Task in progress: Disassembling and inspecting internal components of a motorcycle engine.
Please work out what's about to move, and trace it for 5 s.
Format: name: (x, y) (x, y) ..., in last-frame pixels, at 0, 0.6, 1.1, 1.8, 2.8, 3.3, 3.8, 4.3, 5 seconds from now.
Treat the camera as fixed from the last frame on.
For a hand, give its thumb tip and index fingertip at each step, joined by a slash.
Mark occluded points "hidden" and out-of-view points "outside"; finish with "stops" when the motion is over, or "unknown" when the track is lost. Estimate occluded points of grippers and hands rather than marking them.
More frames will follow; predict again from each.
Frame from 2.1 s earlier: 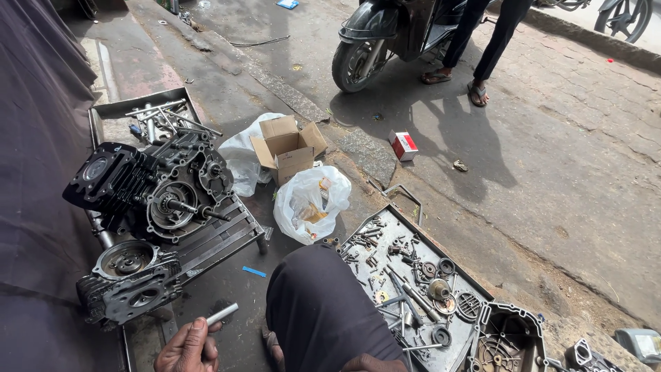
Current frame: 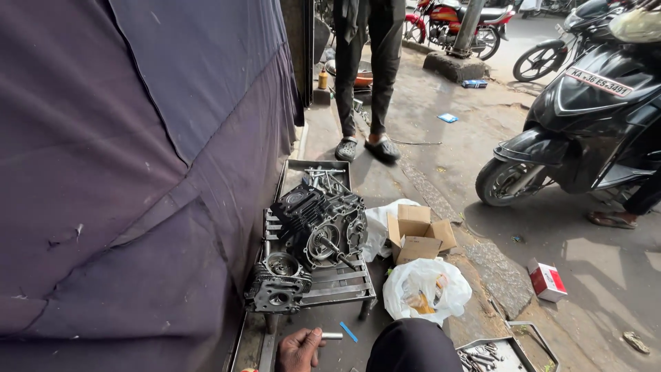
L-shaped steel hex key: (325, 336) (317, 329) (322, 336) (322, 329) (307, 280) (309, 277) (306, 281) (298, 283) (306, 282)
thin piece of wire: hidden hidden hidden (416, 180) (331, 275) (333, 271) (334, 271) (333, 276) (339, 266)
left hand: (318, 330)/(323, 344) (314, 323)/(319, 337) (316, 329)/(319, 345) (314, 325)/(320, 339) (324, 270)/(323, 264) (322, 274)/(330, 263) (328, 281)/(329, 268) (325, 284)/(322, 277) (331, 284)/(328, 280)

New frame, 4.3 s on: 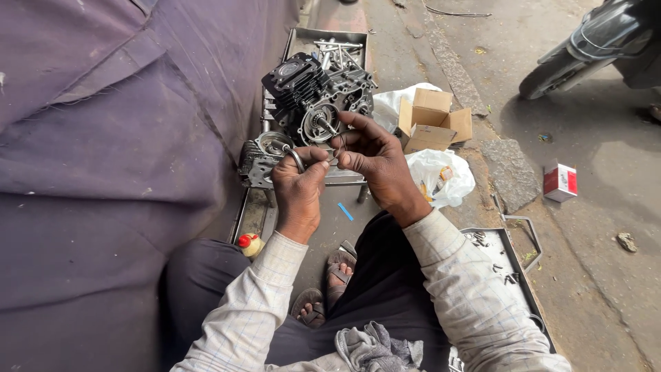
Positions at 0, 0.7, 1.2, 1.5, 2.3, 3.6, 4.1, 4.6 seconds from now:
L-shaped steel hex key: (296, 160) (304, 160) (309, 161) (306, 160) (304, 164) (290, 166) (290, 178) (293, 171)
thin piece of wire: (335, 155) (342, 146) (339, 148) (335, 146) (338, 150) (318, 167) (318, 175) (324, 173)
left hand: (326, 164)/(323, 156) (333, 164)/(329, 159) (334, 159)/(330, 153) (327, 153)/(326, 149) (322, 157)/(319, 159) (308, 157)/(308, 167) (308, 165)/(311, 171) (313, 164)/(317, 171)
right hand: (340, 157)/(339, 124) (354, 144)/(353, 139) (343, 147)/(348, 146) (340, 148)/(342, 143) (345, 147)/(347, 143) (332, 176)/(320, 165) (325, 182)/(319, 170) (328, 181)/(327, 165)

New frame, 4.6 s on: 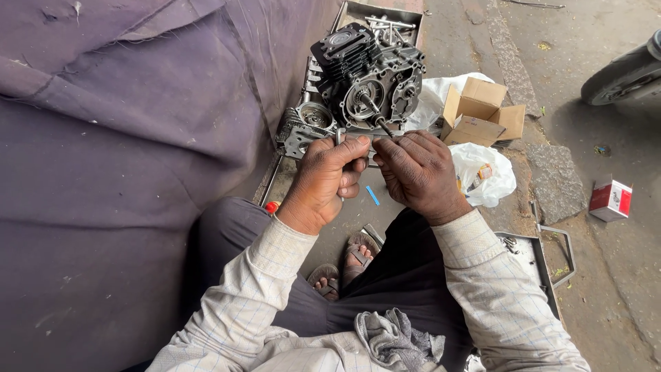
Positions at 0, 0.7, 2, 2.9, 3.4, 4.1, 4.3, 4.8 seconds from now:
L-shaped steel hex key: (340, 143) (339, 141) (320, 147) (328, 145) (340, 153) (340, 148) (340, 153) (347, 166)
thin piece of wire: (372, 149) (372, 148) (361, 159) (371, 146) (371, 140) (372, 143) (374, 145) (375, 149)
left hand: (362, 138)/(364, 147) (367, 143)/(360, 144) (347, 147)/(348, 149) (355, 142)/(352, 147) (361, 143)/(357, 148) (360, 144)/(355, 149) (364, 147)/(358, 153) (371, 151)/(363, 156)
right hand: (374, 158)/(378, 140) (375, 144)/(377, 148) (371, 163)/(379, 154) (381, 152)/(384, 156) (384, 144)/(393, 153) (383, 145)/(391, 150) (385, 145)/(395, 153) (381, 148)/(395, 157)

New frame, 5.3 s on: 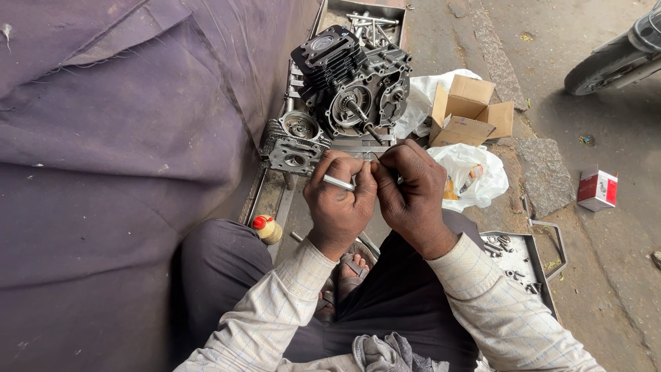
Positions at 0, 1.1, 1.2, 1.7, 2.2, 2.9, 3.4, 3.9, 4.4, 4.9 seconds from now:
L-shaped steel hex key: (339, 183) (331, 176) (333, 178) (334, 181) (336, 179) (327, 182) (324, 183) (332, 178) (338, 186) (321, 188)
thin piece of wire: (371, 161) (375, 165) (375, 165) (377, 168) (375, 165) (373, 166) (372, 164) (373, 173) (372, 183) (365, 190)
left hand: (367, 162)/(360, 168) (377, 163)/(372, 168) (379, 164)/(373, 169) (378, 168)/(378, 165) (377, 167)/(379, 162) (376, 171)/(374, 170) (370, 170)/(370, 170) (369, 175)/(371, 176) (360, 181)/(369, 181) (355, 184)/(359, 188)
right hand: (374, 162)/(385, 169) (386, 171)/(380, 154) (386, 171)/(382, 156) (386, 169)/(389, 161) (384, 163)/(385, 156) (381, 161)/(380, 164) (377, 168)/(377, 154) (378, 168)/(389, 168) (375, 187)/(392, 186) (368, 197)/(377, 190)

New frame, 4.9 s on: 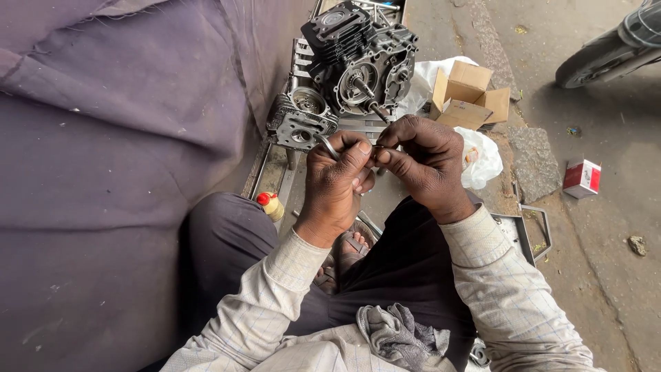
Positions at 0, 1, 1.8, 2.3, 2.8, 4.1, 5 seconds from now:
L-shaped steel hex key: (330, 149) (309, 151) (333, 185) (347, 174) (356, 166) stops
thin piece of wire: (374, 151) (341, 148) (361, 164) (367, 169) (373, 167) stops
steel flat chisel: (370, 224) hidden (354, 242) (384, 230) (427, 175) (397, 148) (420, 158)
left hand: (364, 146)/(368, 150) (342, 152)/(337, 159) (349, 182)/(349, 187) (365, 168)/(364, 171) stops
right hand: (378, 157)/(386, 151) (474, 149)/(467, 147) (367, 252)/(371, 245) (379, 240)/(386, 237) (408, 169)/(414, 165) (387, 148)/(395, 144) (403, 157)/(409, 156)

